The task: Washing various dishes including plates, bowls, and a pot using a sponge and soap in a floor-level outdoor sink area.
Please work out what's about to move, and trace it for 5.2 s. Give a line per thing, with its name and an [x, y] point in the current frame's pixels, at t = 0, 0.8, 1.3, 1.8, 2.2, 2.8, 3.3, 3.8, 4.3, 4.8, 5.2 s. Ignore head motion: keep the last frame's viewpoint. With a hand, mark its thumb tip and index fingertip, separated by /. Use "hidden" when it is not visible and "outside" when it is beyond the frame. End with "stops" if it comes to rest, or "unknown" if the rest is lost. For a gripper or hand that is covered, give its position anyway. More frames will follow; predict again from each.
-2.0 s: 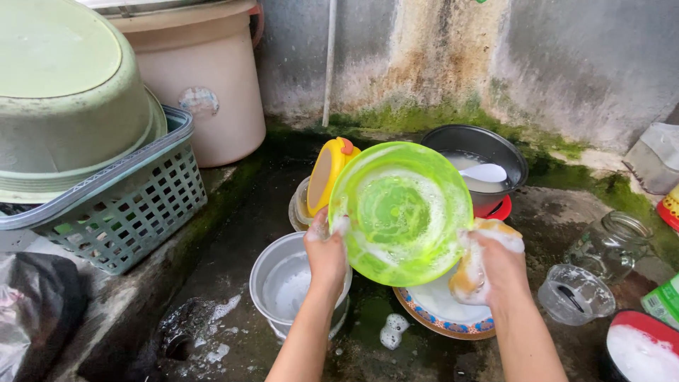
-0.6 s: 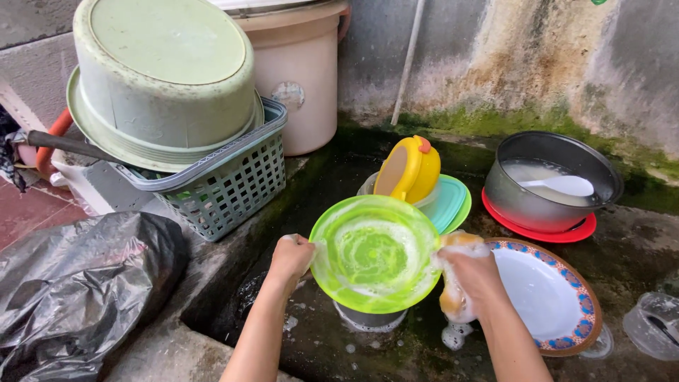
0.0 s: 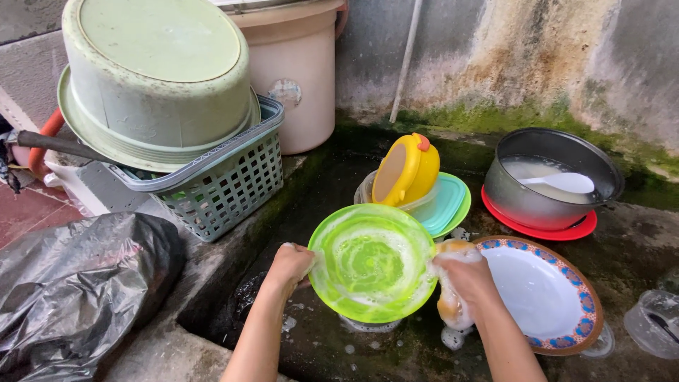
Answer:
white plate with brown and blue patterned rim: [534, 295] [534, 295] [534, 295] [544, 298] [530, 297] [530, 291] [530, 278] [530, 269] [532, 258] [538, 257] [540, 261]
soapy yellow sponge: [454, 276] [491, 274] [548, 287] [604, 320] [605, 344] [606, 331] [616, 301] [609, 275] [614, 270] [625, 309] [624, 315]
left hand: [314, 255]/[310, 254] [350, 205]/[323, 193] [456, 224]/[436, 195] [500, 269]/[481, 241] [470, 297]/[455, 273] [470, 299]/[463, 297] [471, 295]/[469, 292] [484, 301]/[482, 305] [488, 294]/[482, 291] [494, 274]/[467, 251] [497, 276]/[474, 254]
right hand: [433, 260]/[436, 252] [475, 244]/[484, 242] [535, 260]/[537, 252] [587, 296]/[593, 291] [584, 327]/[613, 328] [586, 308]/[609, 308] [597, 280]/[615, 276] [580, 253]/[599, 251] [583, 250]/[602, 245] [601, 283]/[612, 279] [602, 292]/[615, 291]

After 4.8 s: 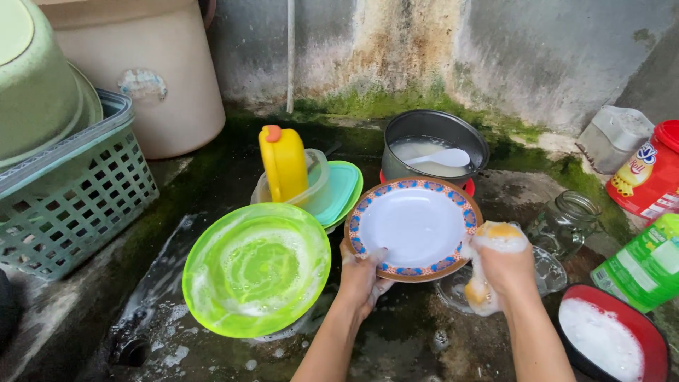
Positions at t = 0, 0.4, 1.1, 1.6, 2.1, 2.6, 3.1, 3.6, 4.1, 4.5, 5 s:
white plate with brown and blue patterned rim: [414, 228] [416, 232] [415, 232] [422, 226] [454, 232] [461, 234] [455, 236] [451, 235] [448, 233] [448, 230] [444, 225]
soapy yellow sponge: [489, 260] [489, 266] [488, 269] [516, 271] [582, 275] [590, 315] [589, 321] [615, 301] [607, 306] [608, 299] [585, 243]
left hand: [384, 250]/[361, 232] [387, 252]/[368, 235] [387, 252]/[368, 233] [395, 248]/[375, 227] [426, 254]/[402, 230] [433, 256]/[408, 231] [429, 257]/[405, 232] [422, 254]/[396, 231] [417, 253]/[398, 230] [418, 249]/[397, 227] [410, 240]/[398, 223]
right hand: [471, 241]/[479, 236] [472, 249]/[483, 246] [471, 252]/[481, 249] [502, 244]/[513, 244] [570, 255]/[572, 252] [583, 316]/[605, 286] [594, 306]/[605, 309] [616, 294]/[630, 281] [617, 301]/[620, 292] [624, 298]/[632, 292] [601, 250]/[599, 226]

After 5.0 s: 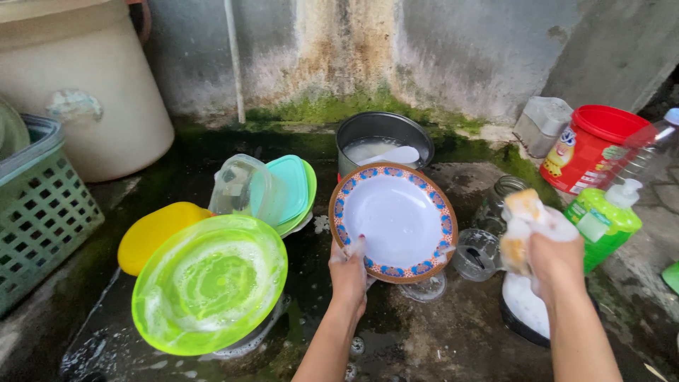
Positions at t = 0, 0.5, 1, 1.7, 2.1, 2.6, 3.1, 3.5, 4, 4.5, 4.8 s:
white plate with brown and blue patterned rim: [393, 223] [375, 204] [384, 207] [352, 187] [358, 202] [350, 204] [387, 229] [385, 231] [386, 223] [334, 192] [326, 193]
soapy yellow sponge: [520, 225] [402, 189] [348, 189] [373, 203] [384, 196] [329, 224] [343, 160] [420, 166] [362, 166] [304, 219] [328, 230]
left hand: [362, 240]/[351, 226] [339, 227]/[338, 214] [331, 226]/[340, 214] [300, 210]/[309, 200] [310, 219]/[313, 203] [299, 222]/[317, 210] [332, 238]/[340, 228] [332, 239]/[341, 226] [328, 224]/[345, 220] [277, 210]/[288, 204] [286, 213]/[284, 204]
right hand: [533, 230]/[530, 208] [404, 201]/[410, 178] [348, 205]/[352, 179] [383, 221]/[374, 207] [391, 220]/[389, 206] [341, 254]/[330, 228] [349, 184]/[341, 164] [397, 205]/[414, 174] [361, 197]/[360, 175] [323, 247]/[308, 231] [349, 246]/[336, 233]

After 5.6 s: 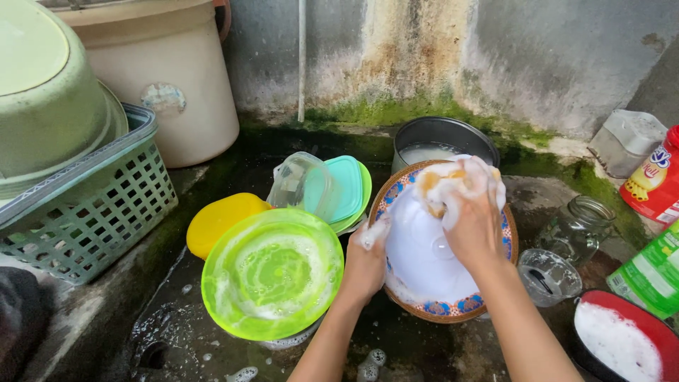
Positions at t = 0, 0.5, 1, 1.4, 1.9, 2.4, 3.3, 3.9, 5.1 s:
white plate with brown and blue patterned rim: [442, 240] [412, 213] [391, 192] [423, 214] [432, 226] [386, 196] [437, 240] [428, 240] [417, 220]
soapy yellow sponge: [440, 187] [459, 198] [393, 232] [381, 188] [403, 183] [372, 226] [408, 193] [430, 181] [383, 205]
left hand: [386, 227]/[392, 224] [361, 216]/[368, 211] [351, 215]/[357, 204] [364, 223]/[383, 214] [372, 224]/[394, 222] [344, 207]/[359, 202] [373, 223]/[387, 224] [377, 231]/[379, 219] [364, 229]/[376, 218]
right hand: [443, 204]/[438, 201] [467, 211]/[466, 195] [401, 240]/[407, 238] [390, 207]/[395, 192] [405, 199]/[416, 180] [379, 239]/[378, 224] [419, 205]/[417, 204] [447, 190]/[445, 175] [395, 213]/[403, 199]

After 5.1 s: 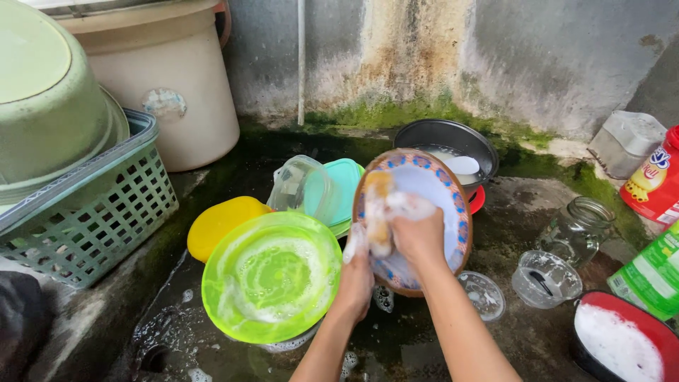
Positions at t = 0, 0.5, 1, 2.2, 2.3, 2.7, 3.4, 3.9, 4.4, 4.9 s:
white plate with brown and blue patterned rim: [413, 222] [424, 227] [376, 198] [423, 236] [422, 236] [420, 233] [387, 206] [395, 212] [378, 202] [383, 213]
soapy yellow sponge: [379, 207] [379, 197] [351, 244] [371, 208] [369, 207] [408, 185] [398, 237] [361, 219] [355, 230] [410, 230]
left hand: [360, 231]/[373, 220] [360, 227]/[385, 219] [324, 221]/[351, 218] [359, 224]/[376, 223] [358, 227]/[374, 233] [371, 229]/[378, 221] [345, 219]/[345, 200] [349, 237]/[345, 218] [339, 229]/[349, 216] [353, 240]/[334, 214]
right hand: [391, 215]/[399, 202] [387, 208]/[396, 194] [363, 259]/[362, 245] [381, 224]/[384, 216] [381, 224]/[381, 216] [419, 205]/[414, 195] [395, 242]/[406, 224] [367, 235]/[365, 209] [360, 244]/[364, 226] [422, 243]/[424, 231]

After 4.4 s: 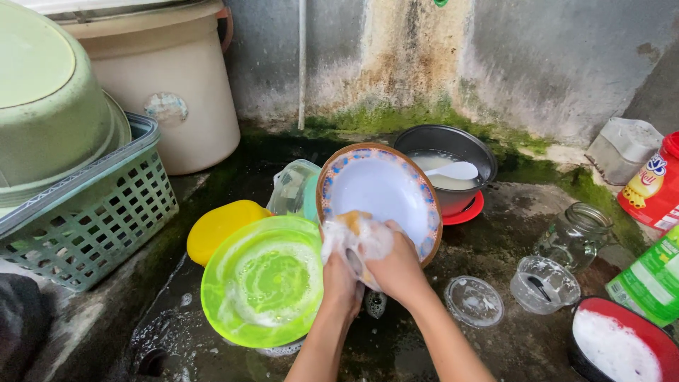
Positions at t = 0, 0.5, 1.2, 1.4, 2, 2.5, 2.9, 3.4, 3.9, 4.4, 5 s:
white plate with brown and blue patterned rim: [380, 208] [385, 219] [438, 266] [434, 255] [383, 208] [360, 203] [378, 213] [400, 213] [385, 200] [392, 199] [402, 213]
soapy yellow sponge: [356, 236] [412, 236] [383, 197] [347, 220] [334, 252] [396, 244] [467, 202] [485, 214] [432, 217] [390, 253] [482, 185]
left hand: [341, 234]/[351, 221] [355, 245]/[336, 219] [407, 289]/[392, 229] [400, 295]/[388, 237] [306, 227]/[345, 228] [319, 228]/[327, 217] [338, 239]/[343, 231] [347, 229]/[329, 213] [343, 203]/[367, 192] [340, 205]/[354, 195] [327, 213]/[346, 207]
right hand: [362, 249]/[366, 231] [424, 249]/[425, 237] [402, 223]/[392, 201] [374, 234]/[359, 218] [359, 271]/[343, 257] [419, 253]/[407, 246] [468, 199]/[466, 185] [439, 221]/[462, 190] [424, 239]/[447, 210] [389, 281]/[402, 258] [476, 198]/[491, 178]

